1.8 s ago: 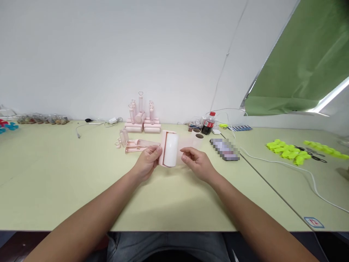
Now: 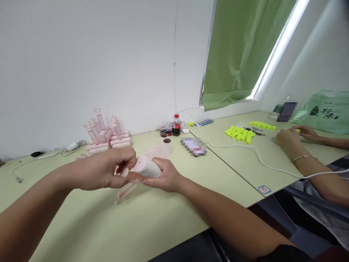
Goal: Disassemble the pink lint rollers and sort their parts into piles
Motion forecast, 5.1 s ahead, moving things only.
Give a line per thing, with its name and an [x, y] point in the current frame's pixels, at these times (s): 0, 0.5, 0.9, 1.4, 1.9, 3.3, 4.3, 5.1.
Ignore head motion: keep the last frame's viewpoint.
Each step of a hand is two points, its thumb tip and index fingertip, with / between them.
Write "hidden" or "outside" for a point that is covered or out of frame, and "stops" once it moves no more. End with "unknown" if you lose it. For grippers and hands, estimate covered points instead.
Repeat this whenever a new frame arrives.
pink roller frame: [127, 173] [126, 179] [115, 197] [100, 208] stops
white lint roll: [149, 168] [163, 151] [160, 153] [146, 167] [140, 169] [117, 154] [170, 140] [174, 152]
round pink end cap: [141, 164] [162, 140] [158, 143] [134, 162] [127, 167] hidden [137, 170] [141, 170]
round pink end cap: hidden hidden hidden hidden [156, 169] [137, 194] [129, 172] [132, 172]
translucent pink handle tube: [128, 191] [114, 192] [101, 193] [83, 194] stops
pink heart-loop handle cap: [118, 199] [99, 197] [87, 195] [73, 194] stops
left hand: [128, 177]/[125, 173] [124, 158]/[128, 156] [131, 174]/[139, 171] [124, 164]/[128, 159] [133, 165]/[129, 164] [108, 156]/[109, 157] [142, 167]/[135, 171] [144, 171]/[145, 174]
right hand: [141, 183]/[145, 172] [154, 158]/[156, 154] [151, 164]/[154, 155] [147, 180]/[145, 166] [154, 170]/[144, 162] [141, 197]/[139, 199] [166, 146]/[170, 142] [173, 159]/[175, 155]

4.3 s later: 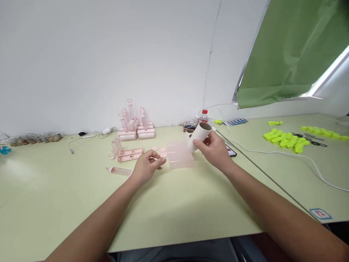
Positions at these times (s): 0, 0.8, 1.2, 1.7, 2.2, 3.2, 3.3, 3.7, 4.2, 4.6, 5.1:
pink roller frame: [131, 186] [131, 186] [131, 186] [133, 174] [133, 175] [136, 168] [137, 169] [139, 167] [142, 168] [157, 173] [165, 185]
white lint roll: [200, 136] [198, 149] [197, 148] [197, 147] stops
translucent pink handle tube: [121, 172] [121, 172] hidden hidden hidden [129, 171] [130, 171] [132, 170] [135, 171] [146, 173] [150, 182]
left hand: [167, 158]/[160, 161] [166, 162]/[167, 165] [144, 148]/[145, 147] [126, 172]/[136, 168] [129, 174]/[133, 173] [137, 171]/[135, 171] [139, 171]/[137, 170] [144, 170]/[140, 170] [147, 171]/[147, 170] [160, 177]/[159, 169] [165, 185]/[167, 181]
right hand: [193, 141]/[198, 138] [197, 156]/[198, 153] [196, 156]/[197, 152] [194, 154]/[197, 152] [193, 152]/[196, 151] [180, 175]/[178, 176] [180, 175]/[178, 175] [180, 173]/[177, 169] [179, 171]/[176, 164] [172, 167]/[169, 169] [166, 180]/[168, 191]

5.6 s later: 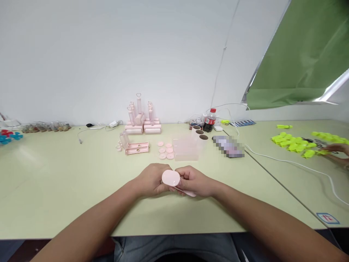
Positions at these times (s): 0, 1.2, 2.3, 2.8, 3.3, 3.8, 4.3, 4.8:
pink roller frame: [177, 183] [178, 175] [136, 163] [139, 158] [139, 155] stops
left hand: [178, 186]/[169, 184] [166, 169]/[170, 161] [123, 163]/[121, 161] [132, 159]/[125, 157] [132, 155]/[128, 153] [132, 154]/[128, 154] [129, 155]/[127, 155] [130, 151]/[128, 153]
right hand: [175, 183]/[179, 187] [174, 173]/[180, 180] [147, 168]/[144, 159] [149, 159]/[147, 151] [149, 158]/[146, 159] [146, 162]/[141, 145] [145, 161]/[146, 154] [146, 160]/[144, 152]

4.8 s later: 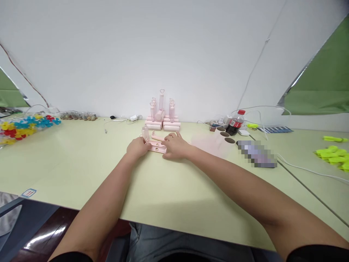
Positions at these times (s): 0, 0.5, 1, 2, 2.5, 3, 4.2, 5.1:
translucent pink handle tube: hidden hidden hidden hidden [142, 137] [150, 146] [167, 144] [136, 126]
pink heart-loop handle cap: hidden hidden hidden hidden hidden [159, 156] [179, 157] [177, 175]
left hand: [148, 145]/[146, 146] [149, 145]/[145, 146] [149, 143]/[147, 144] [150, 140]/[148, 142] [140, 138]/[140, 140] [146, 125]/[144, 125] [169, 135]/[174, 148] [140, 131]/[137, 132]
right hand: [163, 156]/[162, 148] [165, 161]/[162, 151] [160, 135]/[165, 140] [150, 149]/[157, 148] [159, 147]/[158, 146] [152, 161]/[156, 163] [179, 159]/[178, 170] [174, 181]/[179, 189]

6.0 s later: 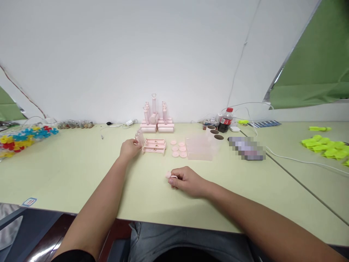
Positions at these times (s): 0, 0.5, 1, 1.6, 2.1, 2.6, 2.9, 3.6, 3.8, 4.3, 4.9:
pink heart-loop handle cap: [170, 176] [170, 176] [172, 173] [172, 172] [131, 153] [134, 146] [135, 145] [135, 143] [135, 143] [135, 143] hidden
pink lint roller with heart-loop handle: [154, 118] [154, 118] [154, 118] [154, 118] [154, 118] [154, 118] [154, 118] [154, 118] [154, 118] [155, 115] [186, 138]
translucent pink roller cover: hidden hidden hidden hidden hidden hidden hidden hidden hidden [154, 120] [194, 141]
left hand: [141, 147]/[139, 145] [141, 146]/[138, 144] [140, 141]/[137, 146] [172, 173]/[170, 177] [132, 154]/[128, 156] [135, 148]/[131, 150] [136, 146]/[132, 149] [149, 101]/[147, 92] [155, 99]/[156, 88] [155, 94]/[154, 92] [160, 108]/[157, 105]
right hand: [168, 180]/[174, 187] [169, 181]/[174, 187] [170, 178]/[177, 183] [169, 176]/[175, 181] [170, 181]/[171, 183] [171, 181]/[171, 183] [170, 181]/[171, 183] [170, 181]/[169, 183] [169, 182]/[168, 184] [169, 184]/[167, 185] [192, 143]/[183, 140]

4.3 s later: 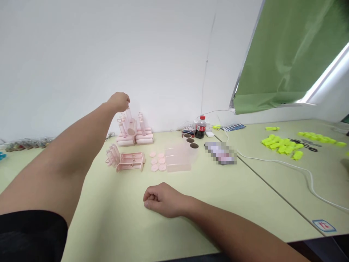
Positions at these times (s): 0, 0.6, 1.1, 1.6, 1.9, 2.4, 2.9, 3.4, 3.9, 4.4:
pink lint roller with heart-loop handle: [131, 127] [160, 152] [149, 157] [136, 155] [140, 156] [142, 157] [143, 159] [144, 160] [145, 160] [147, 161]
translucent pink roller cover: [133, 132] [167, 155] [165, 157] [177, 169] [182, 176] [180, 175] [180, 172] stops
left hand: [130, 106]/[130, 104] [125, 124]/[124, 121] [143, 158]/[145, 157] [132, 151]/[134, 154] [135, 152]/[137, 155] [137, 154]/[139, 157] [137, 154]/[139, 156] [138, 155]/[140, 159] [140, 156]/[141, 159] [142, 157]/[144, 158]
right hand: [147, 206]/[146, 207] [167, 157]/[160, 154] [163, 162]/[166, 151] [186, 172]/[178, 159] [194, 179]/[185, 172] [188, 178]/[180, 169] [187, 174]/[179, 164] stops

